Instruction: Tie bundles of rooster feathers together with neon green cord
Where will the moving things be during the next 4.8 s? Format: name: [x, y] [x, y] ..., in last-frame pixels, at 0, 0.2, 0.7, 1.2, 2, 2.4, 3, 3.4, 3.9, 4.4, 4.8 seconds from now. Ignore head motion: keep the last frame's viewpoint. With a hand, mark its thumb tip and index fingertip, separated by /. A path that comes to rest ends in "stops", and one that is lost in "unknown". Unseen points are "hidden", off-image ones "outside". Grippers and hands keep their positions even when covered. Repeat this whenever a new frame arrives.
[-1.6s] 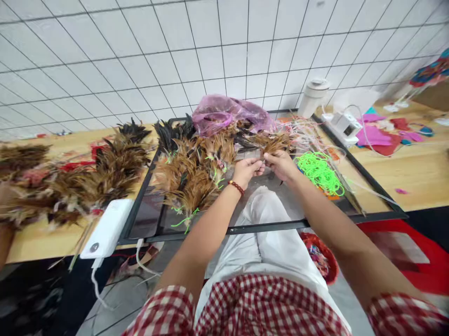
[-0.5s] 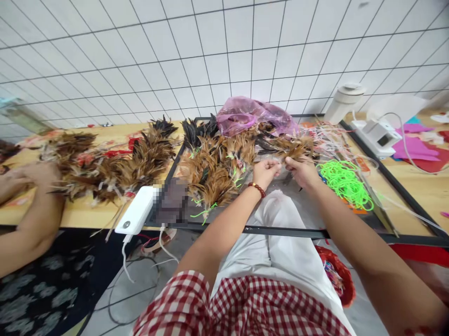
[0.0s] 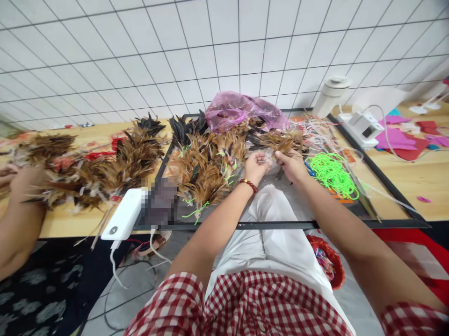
brown feather bundle: [282, 147] [281, 146] [279, 145] [279, 145] [282, 143] [265, 138] [271, 142] stops
left hand: [274, 164]/[265, 156] [274, 160]/[269, 158] [271, 155]/[272, 164] [276, 156]/[273, 165] [274, 153]/[273, 163] [267, 151]/[262, 154] [271, 157]/[263, 155] stops
right hand: [273, 154]/[282, 157] [272, 154]/[279, 156] [275, 152]/[280, 161] [274, 152]/[279, 160] [278, 151]/[283, 159] [270, 154]/[276, 154] [269, 156]/[273, 158] [270, 156]/[271, 159] [270, 160]/[268, 161] [271, 158]/[271, 157] [273, 153]/[276, 154]

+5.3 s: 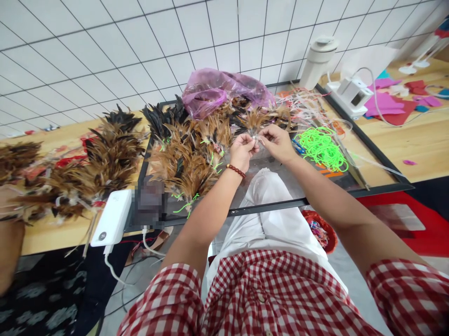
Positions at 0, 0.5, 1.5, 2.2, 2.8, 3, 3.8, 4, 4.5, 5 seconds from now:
brown feather bundle: [255, 122] [255, 122] [259, 122] [258, 124] [259, 125] [259, 122] [247, 130] [250, 131] [251, 126] [254, 129]
left hand: [259, 138]/[249, 140] [256, 139]/[249, 138] [257, 138]/[256, 139] [255, 136]/[252, 141] [263, 142]/[260, 145] [256, 136]/[254, 140] [249, 137]/[248, 140] [254, 138]/[252, 142] [262, 137]/[257, 143] [255, 141]/[256, 143]

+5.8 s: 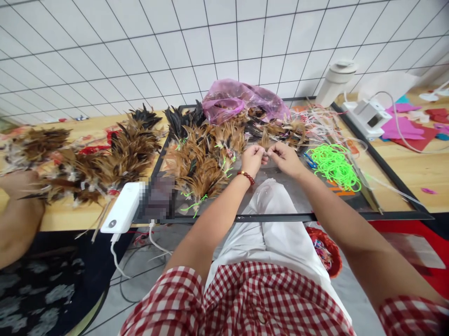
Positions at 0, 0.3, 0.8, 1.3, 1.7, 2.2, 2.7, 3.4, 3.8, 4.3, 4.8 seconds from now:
brown feather bundle: [265, 139] [264, 139] [265, 142] [266, 142] [270, 133] [283, 143] [283, 143] [292, 136] [282, 137] [231, 139] [232, 148]
left hand: [263, 149]/[264, 151] [273, 152]/[268, 150] [265, 152]/[264, 152] [273, 154]/[264, 152] [269, 154]/[266, 148] [267, 155]/[263, 146] [267, 154]/[262, 146] [271, 147]/[267, 147] [277, 152]/[268, 150] [226, 151]/[224, 154] [241, 178]/[236, 176]
right hand: [268, 154]/[270, 157] [267, 150]/[270, 154] [270, 152]/[272, 155] [273, 156]/[275, 158] [270, 145]/[271, 145] [267, 153]/[270, 148] [268, 158]/[270, 149] [274, 147]/[282, 141] [285, 136]/[287, 134] [286, 135]/[288, 135] [285, 137]/[287, 140]

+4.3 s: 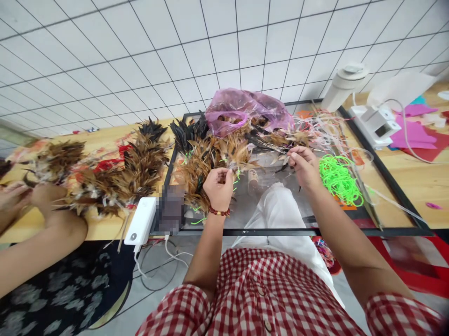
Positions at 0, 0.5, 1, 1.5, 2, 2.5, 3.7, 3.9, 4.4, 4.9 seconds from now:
black feather bunch: hidden hidden hidden [262, 133] [262, 133] [262, 133] [260, 139] [273, 123] [275, 127] [275, 127]
left hand: [231, 168]/[229, 170] [246, 191]/[241, 188] [291, 171]/[296, 170] [267, 156]/[269, 152] [271, 161]/[277, 155] [264, 150]/[268, 150] [239, 141]/[241, 140] [248, 145]/[253, 140] [289, 171]/[294, 158] [264, 155]/[265, 153]
right hand: [290, 152]/[292, 151] [288, 154]/[291, 155] [294, 151]/[297, 153] [292, 160]/[283, 159] [286, 153]/[280, 154] [289, 155]/[285, 154] [269, 145]/[270, 141] [277, 134]/[281, 131] [250, 152]/[246, 153] [268, 147]/[266, 149]

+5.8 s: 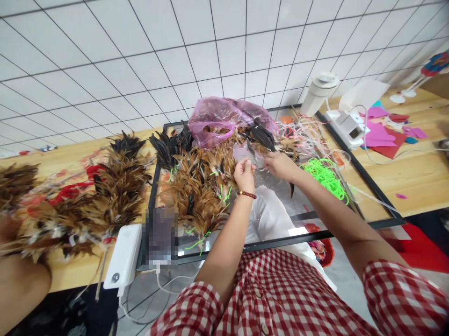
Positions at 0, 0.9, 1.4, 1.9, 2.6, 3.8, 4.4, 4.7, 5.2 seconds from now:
small bunch of brown and dark feathers: hidden [252, 167] [251, 167] [258, 164] [262, 169] [263, 166] [253, 171] [252, 169] [259, 172]
left hand: [250, 156]/[250, 159] [251, 156]/[250, 160] [252, 155]/[249, 160] [263, 161]/[258, 162] [271, 163]/[266, 169] [273, 163]/[269, 170] [258, 157]/[257, 166] [256, 158]/[256, 164] [266, 164]/[264, 166]
right hand: [266, 166]/[264, 167] [268, 161]/[268, 159] [275, 181]/[269, 179] [261, 164]/[265, 167] [265, 165]/[265, 165] [270, 165]/[271, 165] [271, 157]/[269, 159] [274, 155]/[277, 158] [265, 166]/[269, 165]

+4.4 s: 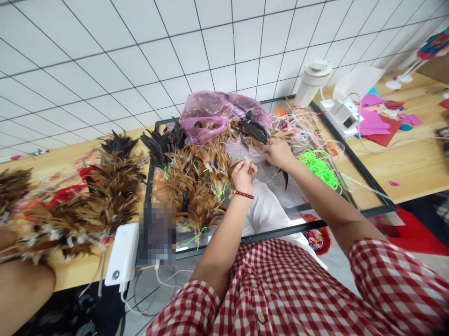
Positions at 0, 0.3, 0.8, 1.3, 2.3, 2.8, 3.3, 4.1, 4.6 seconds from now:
small bunch of brown and dark feathers: [246, 166] [245, 164] [252, 166] hidden [263, 171] [265, 171] [264, 171] [259, 172] [259, 171]
left hand: [251, 152]/[251, 161] [249, 153]/[249, 159] [259, 158]/[258, 160] unknown
right hand: [265, 151]/[263, 153] [267, 149]/[270, 152] [257, 160]/[262, 159] [265, 157]/[269, 156] [262, 164]/[265, 162] [264, 160]/[268, 165] [279, 132]/[279, 136] [257, 167]/[261, 162] [258, 172]/[257, 164]

